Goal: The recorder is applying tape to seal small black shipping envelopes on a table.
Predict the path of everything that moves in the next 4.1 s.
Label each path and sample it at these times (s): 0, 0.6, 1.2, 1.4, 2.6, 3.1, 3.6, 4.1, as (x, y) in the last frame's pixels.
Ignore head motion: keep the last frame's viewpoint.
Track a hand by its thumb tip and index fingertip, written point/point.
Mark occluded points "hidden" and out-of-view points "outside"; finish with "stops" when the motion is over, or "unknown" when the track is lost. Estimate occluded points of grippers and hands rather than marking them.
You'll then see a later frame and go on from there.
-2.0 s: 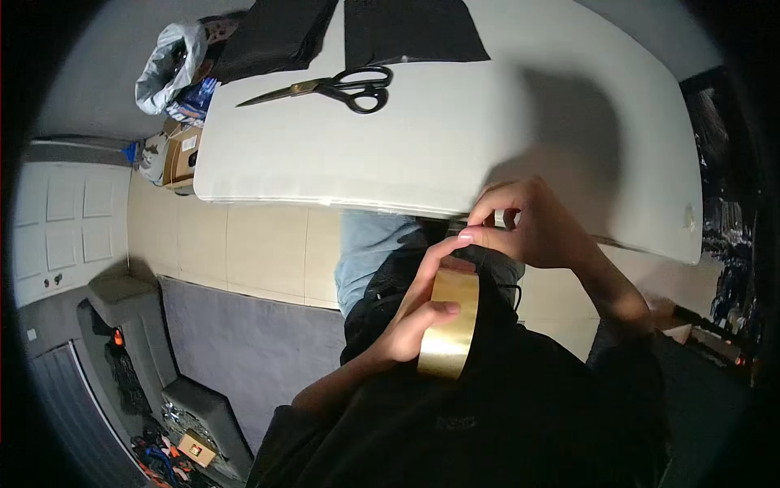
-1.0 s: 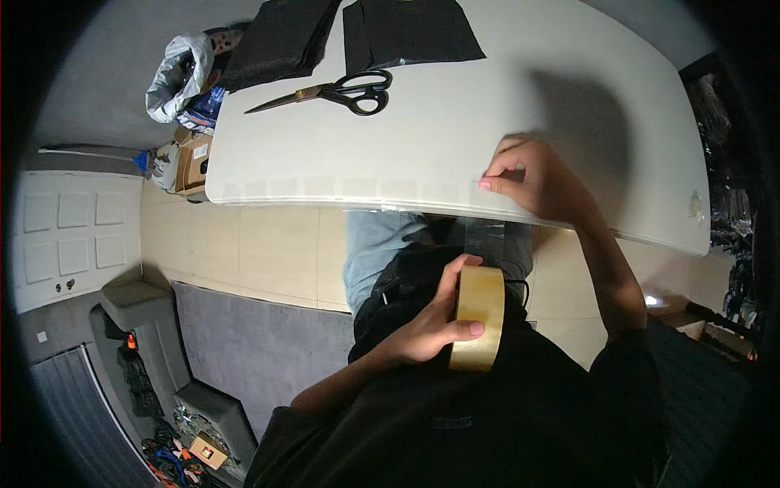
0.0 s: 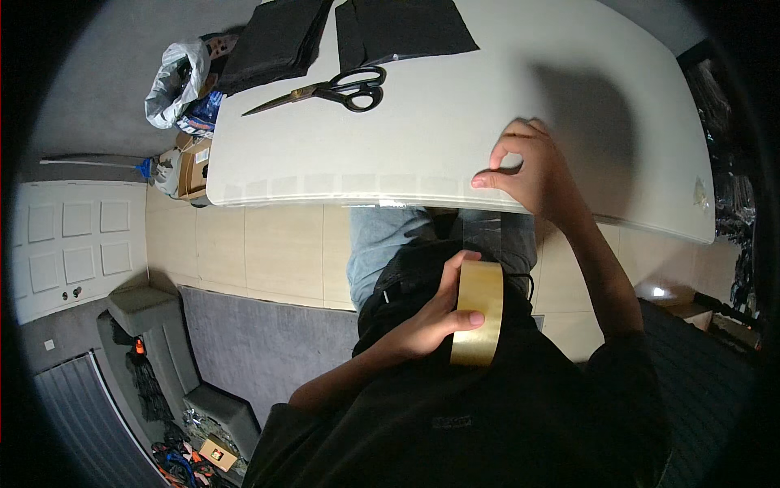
large black-handled scissors: (322, 89) (322, 89) (322, 89) (321, 86) (572, 239) (558, 227) (554, 223) (555, 220)
left hand: (482, 320)/(473, 251) (482, 309)/(477, 247) (478, 295)/(476, 242) (480, 299)/(478, 242) (481, 302)/(471, 241) (483, 303)/(474, 243) (483, 303)/(471, 240) (476, 342)/(465, 247)
right hand: (485, 180)/(502, 168) (492, 242)/(471, 185) (356, 97)/(350, 82) (357, 97)/(355, 81) (605, 296)/(610, 261) (600, 278)/(600, 243) (592, 272)/(597, 243) (601, 246)/(596, 223)

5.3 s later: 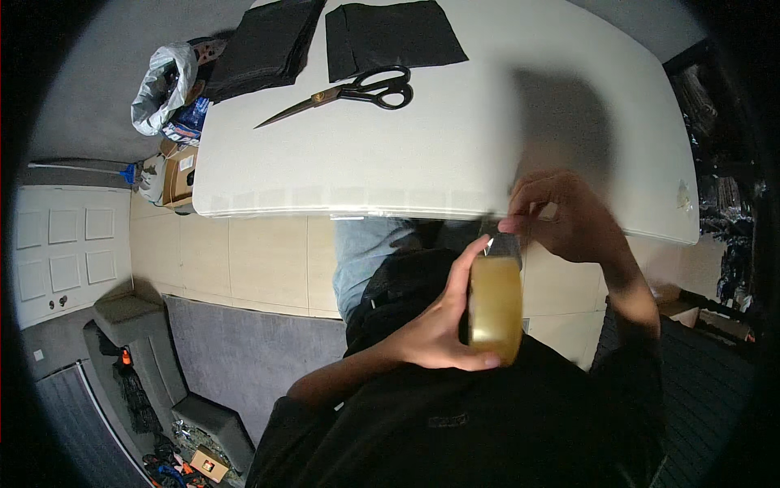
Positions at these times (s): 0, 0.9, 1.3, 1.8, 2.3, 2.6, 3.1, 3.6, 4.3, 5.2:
large black-handled scissors: (345, 91) (345, 91) (345, 91) (345, 91) (345, 91) (345, 91) (343, 91) (422, 99) (600, 261) (573, 242)
left hand: (496, 358)/(483, 239) (514, 319)/(484, 278) (512, 316)/(482, 274) (512, 315)/(482, 277) (510, 317)/(479, 274) (514, 315)/(484, 274) (514, 324)/(501, 264) (509, 327)/(502, 266) (510, 328)/(493, 252) (514, 330)/(496, 253)
right hand: (502, 231)/(511, 226) (508, 201)/(518, 201) (509, 200)/(521, 202) (505, 202)/(523, 205) (518, 205)/(508, 190) (521, 203)/(494, 197) (391, 91)/(369, 83) (458, 123)/(449, 86) (642, 310)/(622, 277) (618, 288)/(601, 257)

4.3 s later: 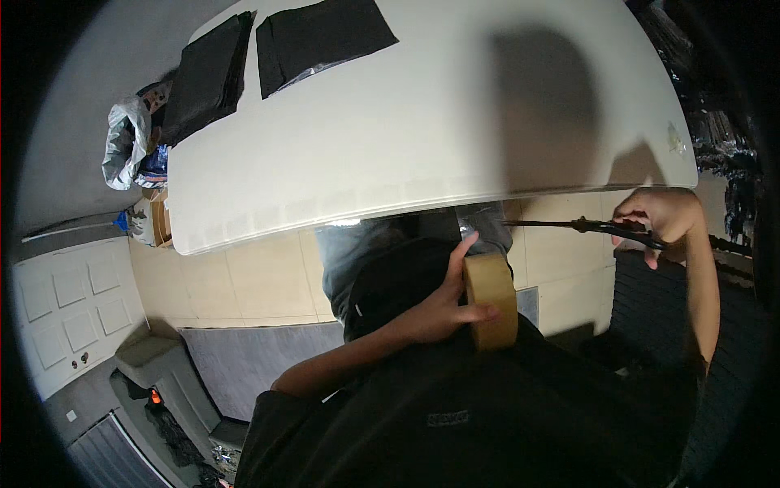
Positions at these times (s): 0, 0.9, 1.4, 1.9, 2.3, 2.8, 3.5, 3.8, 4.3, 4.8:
roll of clear yellowish packing tape: (491, 300) (493, 302) (491, 304) (488, 306) (477, 312) (471, 302) (531, 289) (518, 297) stops
large black-handled scissors: (590, 226) (556, 210) (550, 211) (545, 219) (463, 118) (293, 103) stops
right hand: (646, 273)/(619, 239) (615, 252)/(592, 220) (603, 249)/(589, 223) (598, 250)/(589, 227) (534, 155)/(522, 124) (360, 133)/(359, 118) (568, 230)/(574, 231) (531, 199)/(538, 194) (511, 183)/(524, 178) (513, 179)/(529, 177)

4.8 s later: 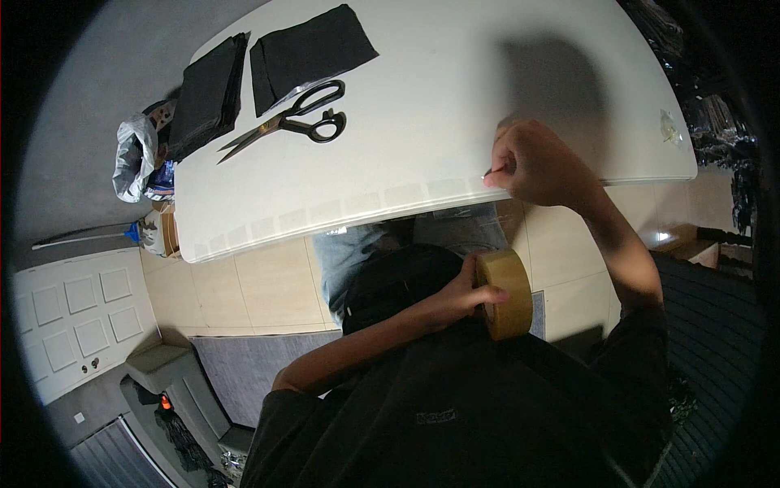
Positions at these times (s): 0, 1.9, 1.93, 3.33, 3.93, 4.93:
large black-handled scissors: (284, 120) (307, 144) (322, 142) (564, 206) (586, 168) (336, 97)
left hand: (513, 297)/(487, 255) (511, 299)/(501, 251) (512, 299)/(501, 251) (510, 297)/(502, 241) (506, 325)/(500, 251) (513, 317)/(512, 240)
right hand: (495, 181)/(509, 178) (381, 130)/(371, 107) (408, 143)/(392, 118) (615, 245)/(605, 217) (615, 180)/(607, 155) (513, 237)/(518, 229)

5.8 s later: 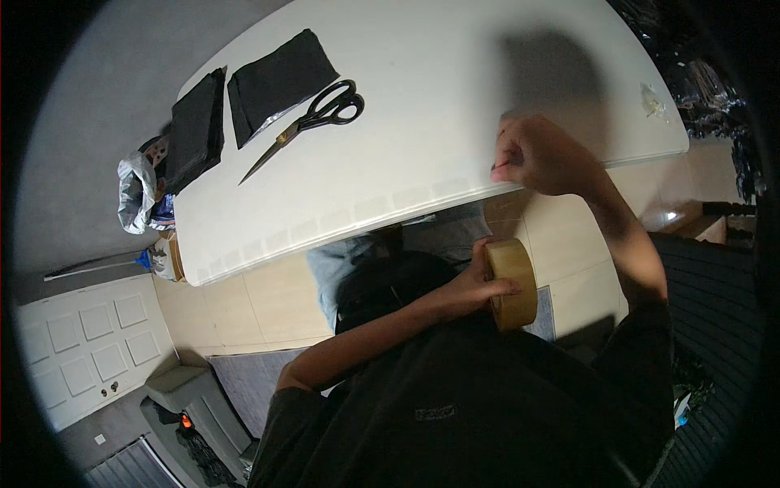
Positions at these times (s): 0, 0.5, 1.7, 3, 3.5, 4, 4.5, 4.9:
large black-handled scissors: (302, 123) (302, 123) (302, 123) (495, 115) (597, 197) (573, 193) (570, 192) (584, 202)
left hand: (521, 286)/(496, 238) (521, 287)/(497, 241) (522, 285)/(495, 242) (518, 285)/(496, 238) (515, 286)/(492, 238) (515, 287)/(491, 237) (516, 288)/(492, 239) (514, 317)/(501, 246)
right hand: (498, 179)/(507, 168) (494, 180)/(507, 170) (358, 120)/(353, 104) (557, 157)/(537, 115) (656, 238)/(628, 209) (622, 214)/(609, 203) (620, 219)/(607, 200) (632, 196)/(622, 183)

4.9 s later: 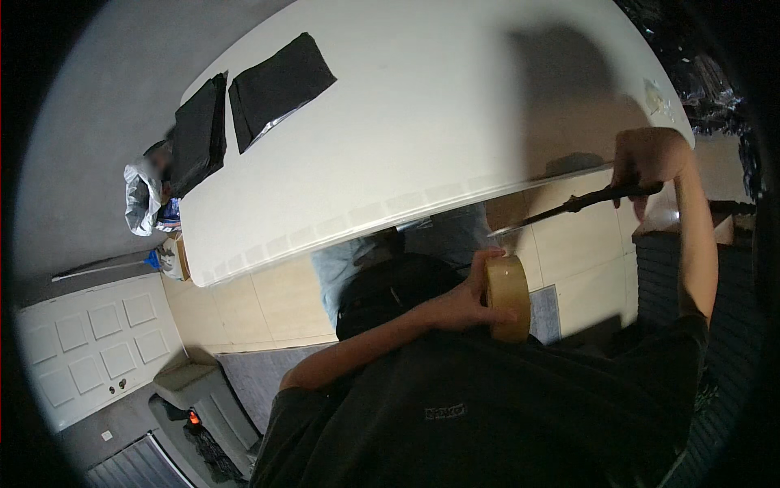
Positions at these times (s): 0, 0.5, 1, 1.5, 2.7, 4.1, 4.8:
roll of clear yellowish packing tape: (507, 299) (482, 303) (482, 292) (509, 277) (530, 261) stops
large black-handled scissors: (580, 201) (457, 59) (464, 42) (464, 42) (464, 42) (464, 42) (512, 68)
left hand: (510, 319)/(497, 247) (487, 337)/(478, 248) (488, 330)/(472, 236) (520, 286)/(495, 225) (541, 267)/(513, 225) stops
right hand: (631, 193)/(620, 180) (505, 76)/(496, 61) (477, 224)/(488, 214) (551, 235)/(556, 236) (513, 174)/(535, 170) (513, 66)/(514, 54) (577, 111)/(555, 81)

